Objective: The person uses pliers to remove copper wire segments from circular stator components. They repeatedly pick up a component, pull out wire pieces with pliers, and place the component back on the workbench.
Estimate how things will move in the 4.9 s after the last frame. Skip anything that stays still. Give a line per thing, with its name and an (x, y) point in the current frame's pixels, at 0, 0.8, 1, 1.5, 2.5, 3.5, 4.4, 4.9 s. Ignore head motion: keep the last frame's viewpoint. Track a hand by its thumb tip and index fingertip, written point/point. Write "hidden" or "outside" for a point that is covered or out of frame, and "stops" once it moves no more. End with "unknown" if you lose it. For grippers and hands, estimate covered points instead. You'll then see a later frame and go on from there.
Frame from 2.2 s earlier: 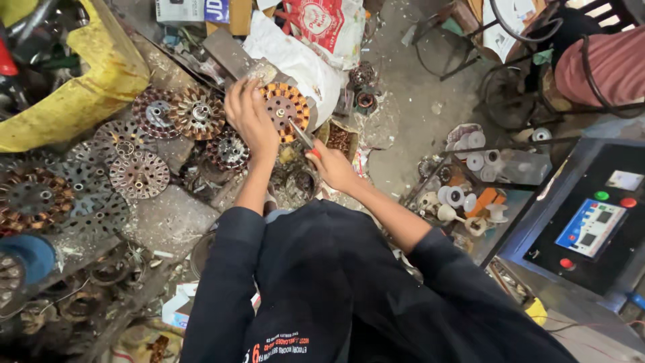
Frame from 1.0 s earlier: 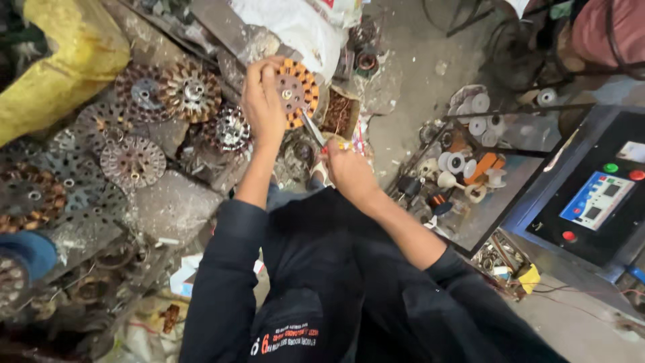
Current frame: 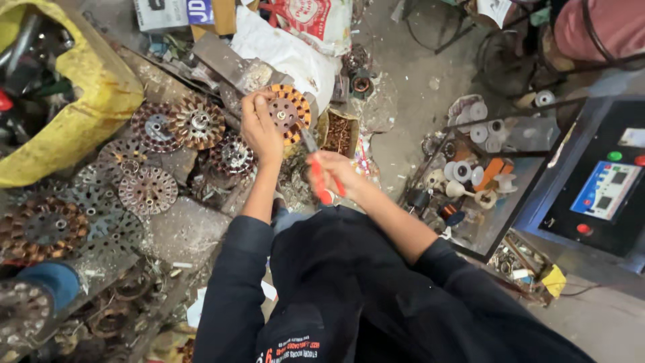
red-handled long-nose pliers: (315, 163) (319, 159) (319, 158) (325, 149) (311, 169) (330, 156) (321, 151) (324, 167)
round stator with orange copper coils: (281, 115) (284, 106) (286, 114) (294, 102) (315, 113) (293, 107) (295, 107) (297, 118)
bunch of copper wire pieces: hidden (252, 105) (252, 98) hidden hidden (260, 79) (265, 91) (267, 97)
left hand: (258, 93)/(266, 92) (272, 91)/(264, 102) (273, 87)/(264, 88) (273, 79)/(270, 74) (282, 106)/(290, 110) (276, 70)/(270, 71) (280, 80)/(273, 82) (281, 87)/(273, 85)
right hand: (308, 158)/(313, 158) (317, 169)/(325, 166) (323, 168)/(331, 165) (319, 151)/(316, 151) (313, 177)/(317, 172) (332, 167)/(341, 164) (321, 171)/(322, 160) (326, 159)/(318, 166)

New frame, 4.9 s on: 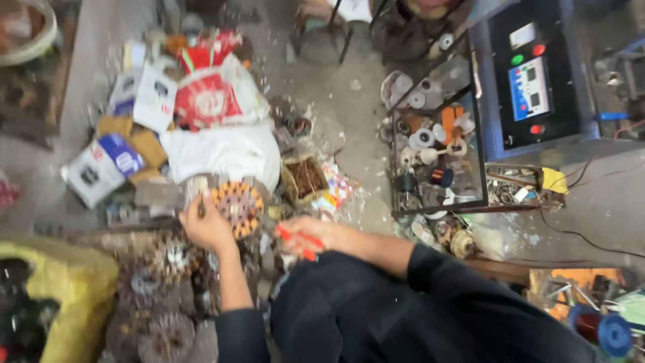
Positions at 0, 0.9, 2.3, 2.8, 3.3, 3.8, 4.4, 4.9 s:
red-handled long-nose pliers: (283, 233) (305, 213) (306, 218) (299, 222) (268, 249) (279, 228) (277, 225) (277, 237)
round stator with orange copper coils: (236, 209) (221, 214) stops
bunch of copper wire pieces: (202, 210) hidden hidden (200, 263) (210, 248) (199, 237) (188, 224) (189, 228)
left hand: (207, 194)/(200, 197) (191, 211)/(194, 214) (177, 240)/(184, 236) (168, 260)/(175, 251) (177, 240)/(194, 237) (171, 211)/(175, 213) (195, 208)/(191, 212) (193, 207)/(188, 212)
right hand: (280, 225)/(278, 236) (302, 219)/(306, 226) (302, 223)/(304, 229) (296, 230)/(301, 234) (281, 254)/(268, 244) (282, 235)/(291, 226) (280, 238)/(284, 238) (278, 227)/(274, 235)

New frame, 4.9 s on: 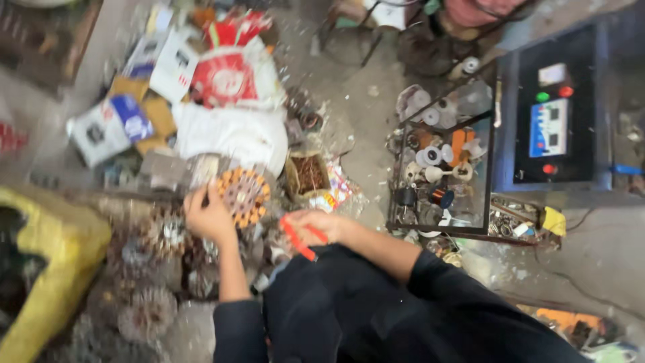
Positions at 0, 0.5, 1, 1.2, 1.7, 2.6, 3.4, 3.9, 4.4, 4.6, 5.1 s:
red-handled long-nose pliers: (287, 227) (282, 223) (296, 231) (298, 221) (270, 252) (310, 227) (315, 233) (318, 233) (327, 221) (334, 230) (311, 252)
round stator with orange copper coils: (241, 197) (249, 204) (241, 211) stops
bunch of copper wire pieces: (205, 201) (198, 218) (190, 237) (187, 245) (234, 248) (302, 263) (312, 265) (306, 257) (252, 275) (242, 296) outside
left hand: (212, 182)/(207, 186) (214, 186)/(209, 192) (180, 207)/(179, 209) (154, 239)/(169, 231) (200, 233)/(215, 237) (280, 262)/(295, 263) (297, 268)/(306, 263) (286, 250)/(297, 250) (226, 258)/(248, 269) (217, 296)/(224, 288) outside
right hand: (290, 218)/(284, 224) (281, 227)/(287, 221) (291, 231)/(293, 233) (294, 231)/(296, 234) (281, 260)/(277, 251) (310, 258)/(295, 230) (308, 262)/(310, 253) (309, 262)/(305, 244) (323, 235)/(311, 218) (325, 235)/(318, 223) (310, 262)/(300, 251)

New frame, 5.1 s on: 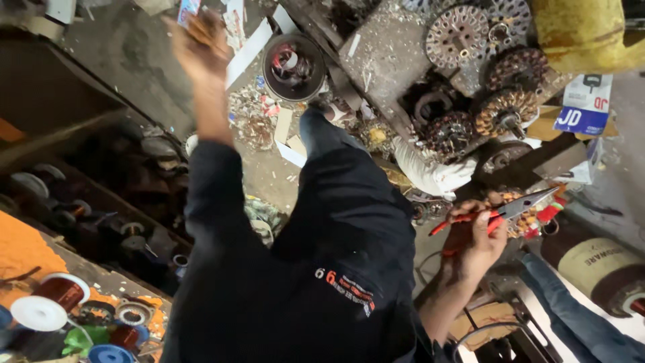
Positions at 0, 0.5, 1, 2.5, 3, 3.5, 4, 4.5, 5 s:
red-handled long-nose pliers: (496, 214) (506, 219) (542, 235) (514, 250) (525, 253) (516, 255) (485, 221) (487, 197) (487, 172)
round stator with orange copper coils: (509, 210) (509, 210) (509, 210) (509, 210) (509, 210) (509, 210) (509, 210) (509, 210) outside
left hand: (183, 30)/(197, 20) (289, 34)/(295, 37) (637, 179)/(603, 198) (623, 240)/(620, 215) (589, 269)/(578, 261) (564, 273)/(554, 262) outside outside (609, 92)/(614, 83)
right hand: (487, 212)/(491, 196) (496, 213)/(501, 203) (499, 221)/(537, 211) (515, 242)/(522, 228) (506, 246)/(526, 235) (514, 246)/(516, 238) (491, 214)/(492, 204) (481, 196)/(481, 190) (483, 177)/(491, 171)

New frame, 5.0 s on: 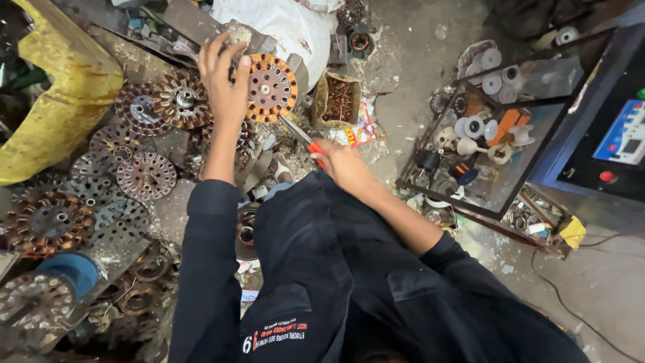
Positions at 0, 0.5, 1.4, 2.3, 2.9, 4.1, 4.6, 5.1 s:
red-handled long-nose pliers: (311, 147) (303, 134) (299, 126) (326, 134) (280, 147) (298, 119) (292, 114) (302, 125)
round stator with orange copper coils: (265, 88) (261, 83) (274, 91) (261, 95) (246, 78) (255, 74) (253, 72) (259, 81)
small bunch of copper wire pieces: hidden hidden hidden hidden (219, 117) hidden (220, 76) (210, 72)
left hand: (247, 57)/(243, 48) (248, 53)/(257, 49) (233, 76)/(238, 66) (228, 90)/(223, 76) (199, 96)/(210, 96) (229, 49)/(229, 44) (221, 58)/(222, 53) (221, 60)/(227, 61)
right hand: (313, 154)/(313, 140) (315, 150)/(315, 137) (299, 136)/(301, 129) (323, 138)/(324, 135) (283, 157)/(285, 150) (303, 133)/(309, 124) (289, 123)/(292, 123) (296, 126)/(299, 130)

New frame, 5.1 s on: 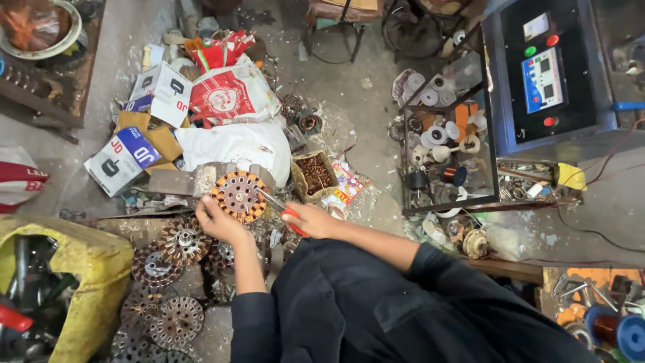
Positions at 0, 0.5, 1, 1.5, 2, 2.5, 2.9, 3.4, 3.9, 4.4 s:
red-handled long-nose pliers: (286, 211) (263, 228) (285, 215) (276, 215) (270, 214) (279, 207) (285, 207) (246, 233) (280, 217) (277, 211)
round stator with orange copper coils: (239, 197) (229, 190) (229, 190) (232, 194) (229, 192) (229, 197) (223, 196) (223, 196) (223, 196) (229, 191)
small bunch of copper wire pieces: (200, 210) (190, 211) (180, 212) hidden hidden hidden hidden hidden (180, 217) hidden
left hand: (205, 197)/(209, 195) (210, 203)/(224, 199) (176, 196)/(185, 199) (206, 184)/(205, 185) (200, 198)/(202, 197) (196, 200)/(199, 197) (181, 214)/(184, 212) (189, 210)/(207, 213) (177, 199)/(182, 199) (197, 188)/(197, 190)
right hand: (282, 215)/(286, 216) (266, 234)/(267, 226) (286, 223)/(290, 216) (283, 221)/(288, 216) (270, 220)/(272, 220) (277, 212)/(281, 216) (282, 213)/(286, 218) (252, 242)/(253, 232) (281, 223)/(288, 215) (274, 218)/(272, 223)

